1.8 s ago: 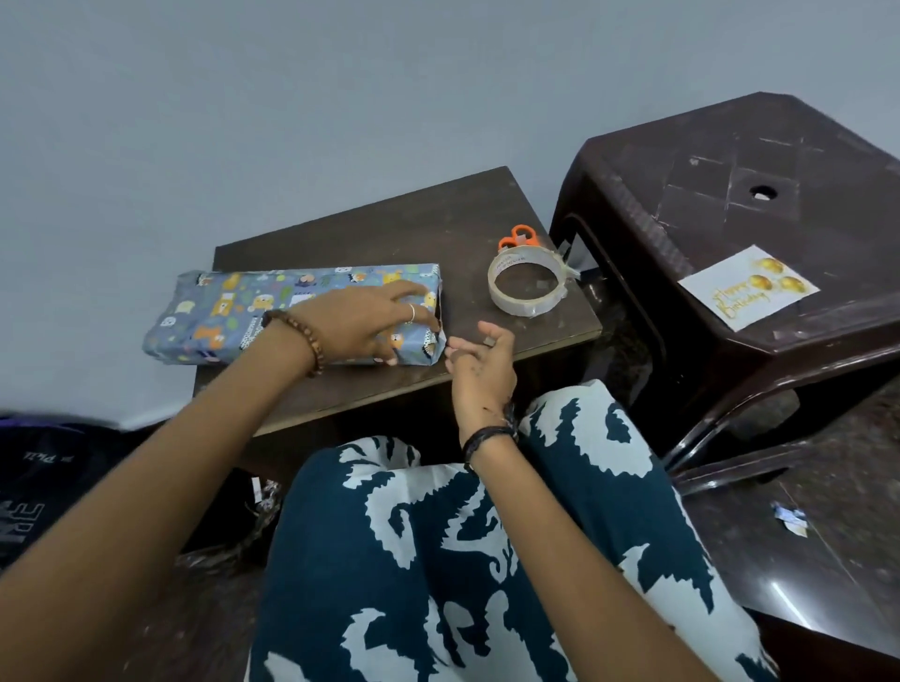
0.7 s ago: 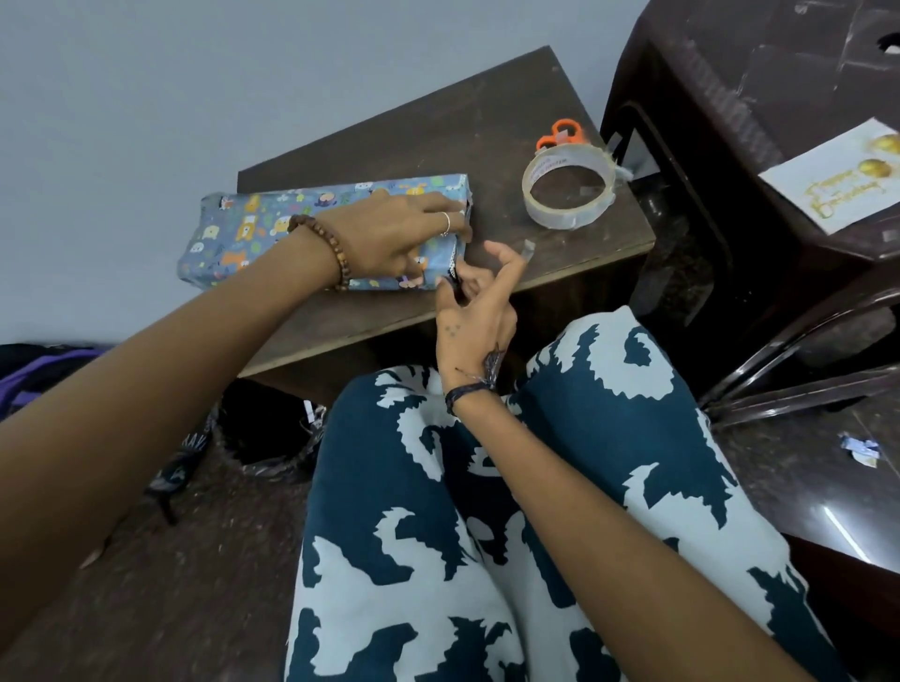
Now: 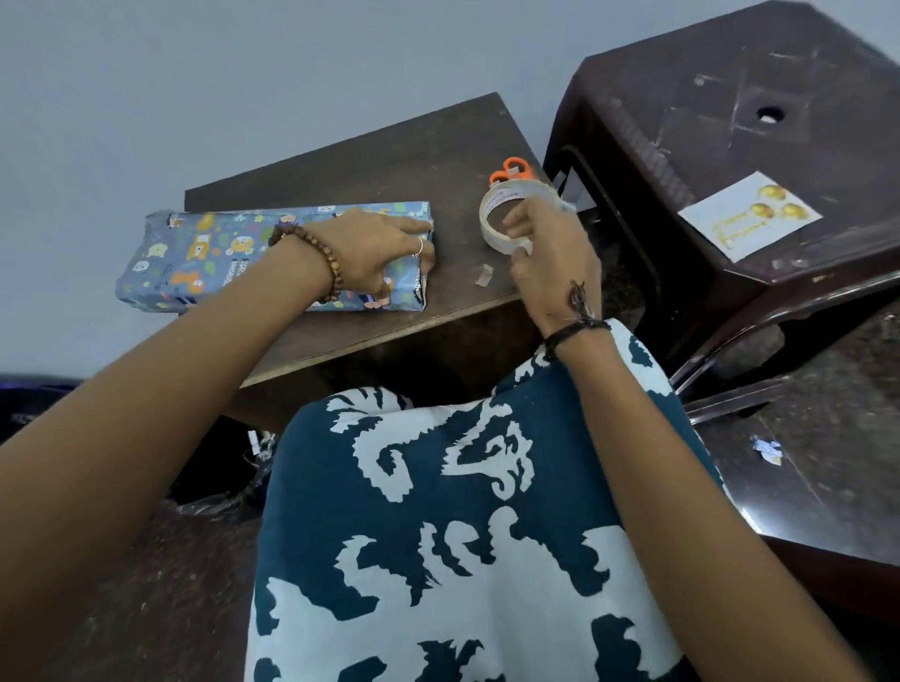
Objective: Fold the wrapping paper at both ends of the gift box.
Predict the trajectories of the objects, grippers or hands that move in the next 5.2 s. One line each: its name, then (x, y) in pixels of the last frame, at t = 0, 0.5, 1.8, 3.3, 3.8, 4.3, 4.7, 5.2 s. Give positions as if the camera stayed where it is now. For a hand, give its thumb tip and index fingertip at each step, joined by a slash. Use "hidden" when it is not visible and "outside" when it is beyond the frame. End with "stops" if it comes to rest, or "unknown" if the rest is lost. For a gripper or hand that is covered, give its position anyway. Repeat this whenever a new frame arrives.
left hand: (390, 278)/(428, 252) (388, 283)/(425, 252) (395, 289)/(434, 251) (392, 287)/(429, 257) (389, 285)/(426, 260) (390, 284)/(428, 257) (383, 285)/(433, 240) (352, 280)/(282, 301)
right hand: (530, 247)/(513, 218) (530, 227)/(520, 224) (438, 276)/(449, 264) (416, 327)/(420, 281) (409, 335)/(411, 272) (402, 364)/(408, 287) (418, 325)/(420, 254) (411, 193)/(409, 163)

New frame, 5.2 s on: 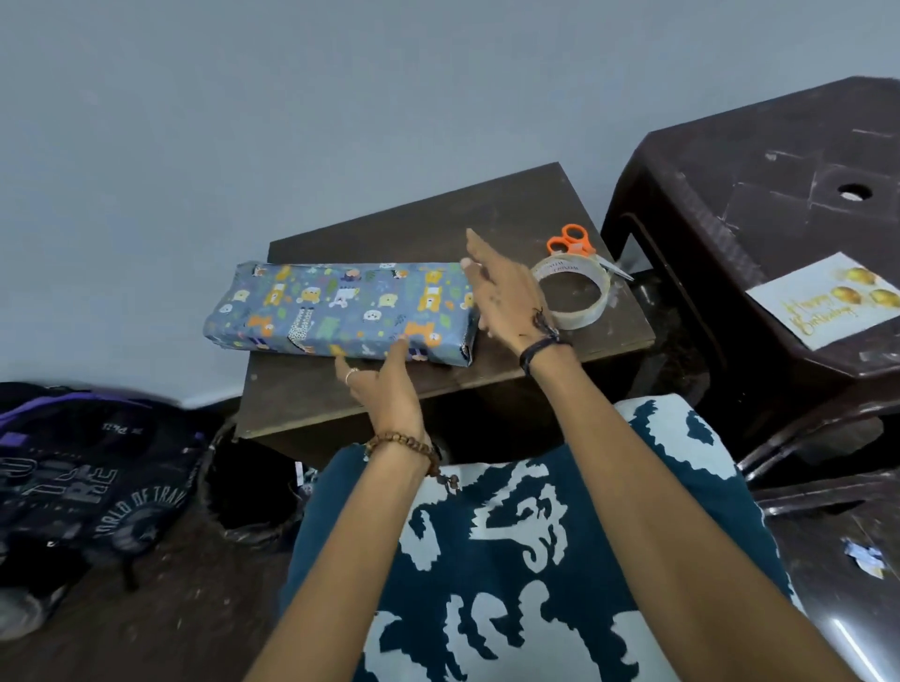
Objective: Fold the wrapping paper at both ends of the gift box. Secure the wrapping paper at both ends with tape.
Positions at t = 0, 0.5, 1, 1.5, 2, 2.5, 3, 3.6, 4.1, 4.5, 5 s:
gift box in blue animal-print paper: (345, 308) (363, 311) (340, 259) (365, 295) (326, 193) (417, 171) (412, 311) (384, 311) (381, 275) (376, 274) (373, 274)
left hand: (405, 336)/(339, 349) (375, 323)/(345, 335) (381, 246)/(403, 275) (345, 328)/(359, 326) (347, 268)/(336, 243) (377, 264)/(332, 214) (364, 316)/(358, 277) (406, 369)/(376, 337) (397, 341)/(358, 314) (389, 360)/(359, 343) (385, 369)/(362, 346)
right hand: (468, 258)/(468, 229) (422, 302)/(431, 323) (366, 377)/(376, 282) (433, 295)/(445, 284) (417, 295)/(426, 231) (449, 244)/(451, 191) (436, 309)/(432, 262) (434, 324)/(439, 312) (428, 316)/(431, 273) (406, 344)/(398, 334) (422, 335)/(398, 306)

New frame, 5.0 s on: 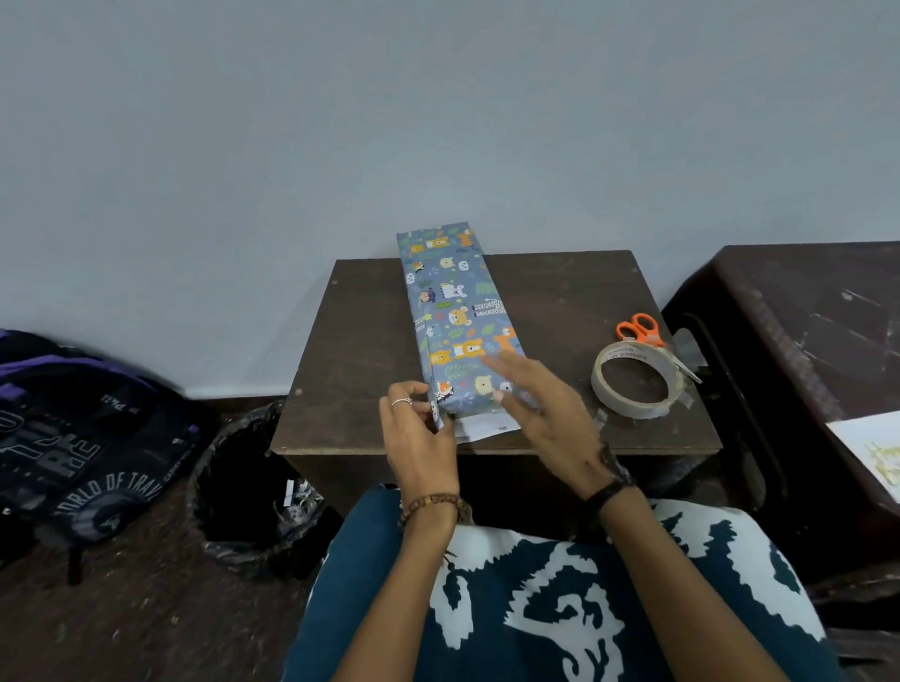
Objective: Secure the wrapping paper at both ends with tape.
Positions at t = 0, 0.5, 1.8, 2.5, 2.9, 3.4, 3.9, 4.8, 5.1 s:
left hand: (443, 417)/(428, 389) (461, 407)/(448, 382) (441, 399)/(456, 373) (444, 395)/(455, 383) (446, 394)/(457, 383) (444, 390)/(452, 394) (442, 397)/(454, 384) (429, 407)/(448, 368) (449, 406)/(452, 368)
right hand: (495, 393)/(478, 359) (557, 388)/(530, 363) (488, 395)/(506, 364) (468, 389)/(506, 357) (552, 380)/(516, 360) (531, 370)/(519, 352) (548, 380)/(519, 357) stops

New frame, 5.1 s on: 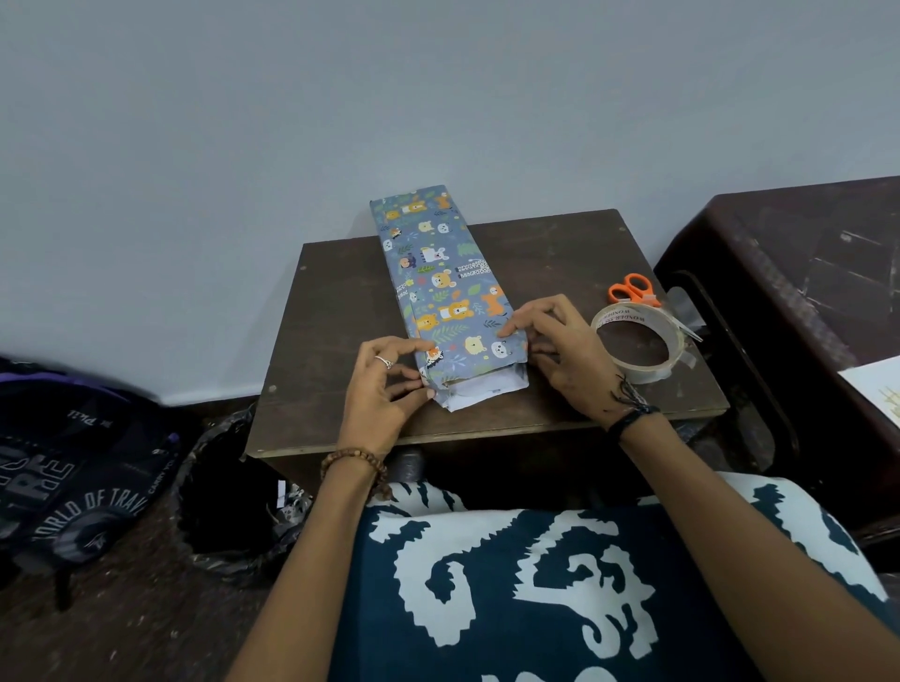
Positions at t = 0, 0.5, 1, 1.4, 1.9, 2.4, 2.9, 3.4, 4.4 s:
left hand: (436, 389)/(435, 348) (433, 382)/(435, 348) (432, 379)/(417, 350) (422, 373)/(428, 362) (416, 382)/(426, 377) (422, 381)/(441, 373) (429, 377)/(406, 363) (430, 374)/(416, 359) (435, 377)/(449, 376)
right hand: (538, 351)/(501, 332) (519, 360)/(500, 333) (516, 359)/(501, 332) (528, 354)/(507, 338) (515, 354)/(507, 355) (523, 350)/(503, 349) (513, 353)/(520, 336) (519, 346)/(510, 324) (521, 348)/(515, 357)

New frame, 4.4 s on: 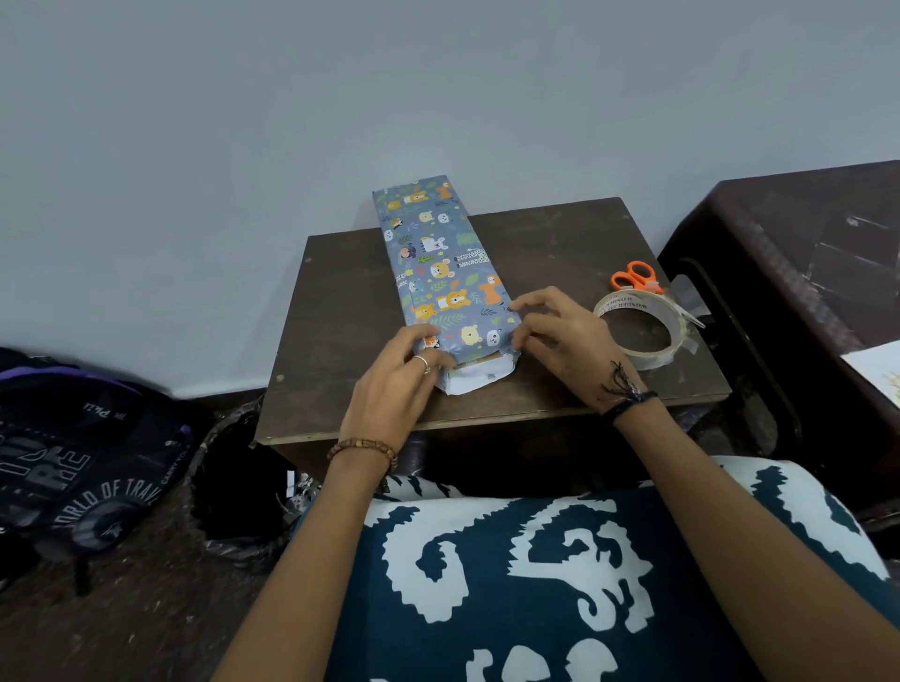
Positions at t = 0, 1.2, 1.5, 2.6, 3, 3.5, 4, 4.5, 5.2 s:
roll of clear tape: (638, 330) (638, 330) (638, 330) (638, 330) (638, 330) (633, 326) (576, 312) stops
left hand: (438, 364)/(452, 363) (447, 371)/(438, 361) (443, 359)/(436, 356) (487, 345)/(474, 301) stops
right hand: (524, 336)/(517, 345) (510, 348)/(515, 354) (505, 356)/(510, 354) (511, 339)/(502, 320) (502, 338)/(504, 324) (574, 322)/(584, 289) (587, 296)/(573, 287) (595, 339)/(584, 321) (603, 366)/(601, 360)

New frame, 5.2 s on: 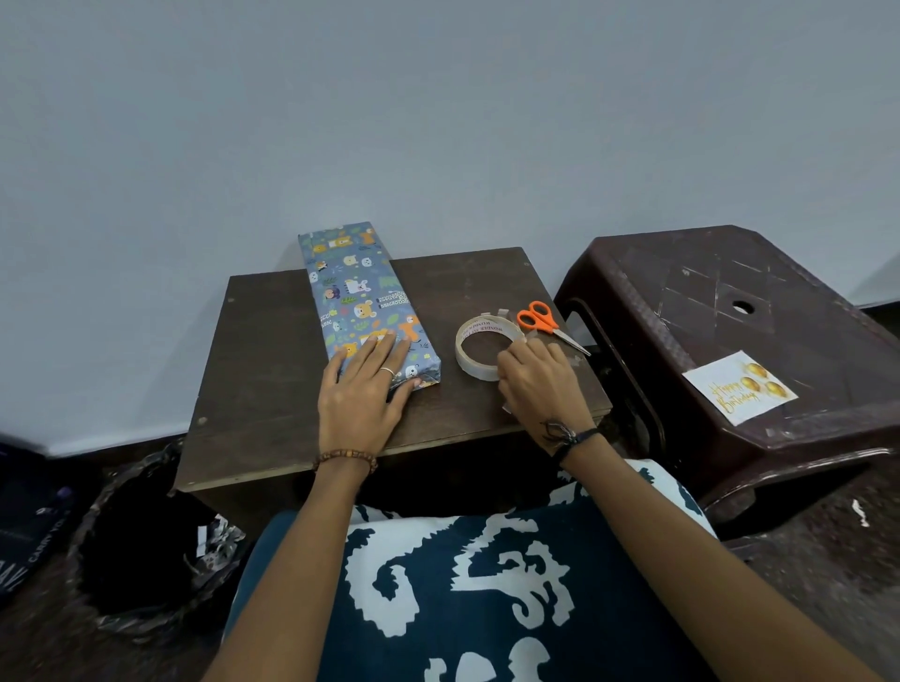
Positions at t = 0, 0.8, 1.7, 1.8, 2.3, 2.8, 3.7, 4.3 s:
right hand: (514, 391)/(511, 386) (426, 377)/(429, 376) (427, 376)/(456, 356) (428, 374)/(452, 349) (458, 357)/(445, 349) (541, 369)/(516, 350) (516, 364)/(520, 368) (515, 371)/(520, 378)

